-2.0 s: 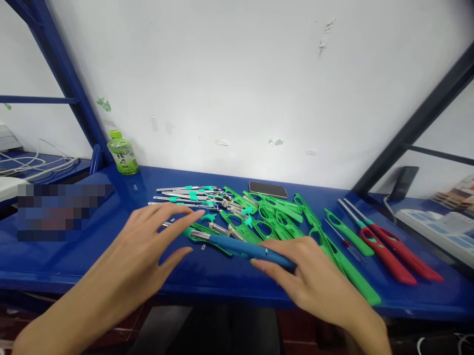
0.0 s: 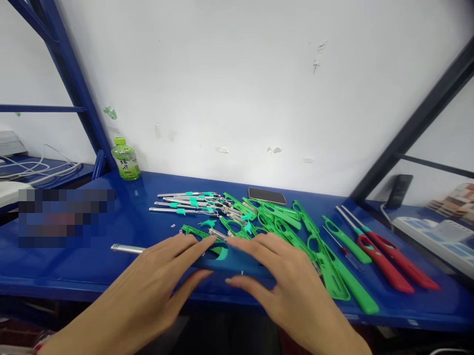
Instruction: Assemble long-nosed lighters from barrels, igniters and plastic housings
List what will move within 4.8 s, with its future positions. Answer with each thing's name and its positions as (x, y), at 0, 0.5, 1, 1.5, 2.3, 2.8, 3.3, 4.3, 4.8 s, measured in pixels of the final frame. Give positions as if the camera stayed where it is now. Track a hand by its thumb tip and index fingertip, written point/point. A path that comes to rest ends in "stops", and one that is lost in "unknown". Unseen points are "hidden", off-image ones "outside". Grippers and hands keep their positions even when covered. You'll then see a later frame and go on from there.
blue long-nosed lighter: (211, 258) (210, 255) (205, 256) (197, 251) (197, 273) (189, 277) stops
left hand: (204, 274)/(213, 242) (212, 261)/(220, 245) (204, 253)/(215, 245) (208, 259)/(213, 231) (189, 282)/(213, 260) (186, 233)/(187, 229) (196, 220)/(196, 223) (173, 209)/(172, 211) (179, 214)/(172, 228)
right hand: (233, 276)/(225, 241) (244, 265)/(239, 258) (239, 266)/(230, 255) (241, 250)/(238, 261) (380, 216)/(354, 229) unknown

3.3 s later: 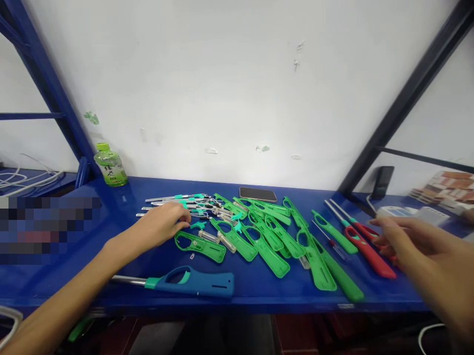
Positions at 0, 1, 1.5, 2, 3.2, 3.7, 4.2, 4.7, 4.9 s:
red-handled screwdriver: (332, 244) hidden hidden (304, 234) (249, 256) (253, 251) (257, 248) (259, 247) (263, 248)
tiny metal screw: hidden hidden hidden hidden (209, 260) (211, 256) (210, 252) (214, 255) (219, 260)
left hand: (185, 223)/(185, 227) (159, 213)/(159, 216) (163, 219)/(158, 233) (171, 221)/(162, 238) (214, 241)/(208, 258) (211, 243)/(216, 246) (212, 247)/(212, 246) (219, 251)/(225, 255) (217, 256)/(223, 265)

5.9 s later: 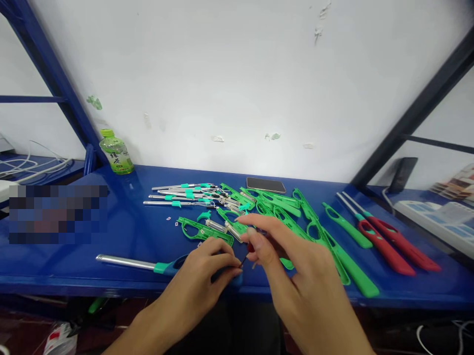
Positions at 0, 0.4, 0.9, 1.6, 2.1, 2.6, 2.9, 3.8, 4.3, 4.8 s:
red-handled screwdriver: (251, 248) (253, 242) (256, 238) (252, 241) (252, 241) (251, 242) (246, 246) (249, 245) (244, 244) (245, 245)
left hand: (239, 265)/(246, 271) (237, 264)/(243, 272) (236, 262)/(243, 271) (236, 264)/(244, 272) (236, 263)/(241, 274) (237, 266)/(242, 273) (242, 287)/(245, 271) (243, 278)/(247, 263) stops
right hand: (254, 233)/(234, 225) (259, 229)/(245, 200) (266, 225)/(252, 196) (258, 229)/(244, 200) (258, 229)/(240, 202) (255, 231)/(237, 208) (247, 234)/(232, 225) (251, 233)/(234, 220) (251, 235)/(223, 219) (247, 237)/(228, 226)

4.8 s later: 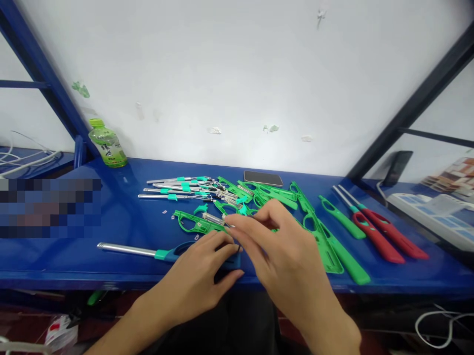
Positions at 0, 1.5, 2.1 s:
red-handled screwdriver: (241, 237) (246, 228) (245, 232)
left hand: (237, 269)/(243, 257) (236, 254)/(240, 259) (236, 254)/(238, 264)

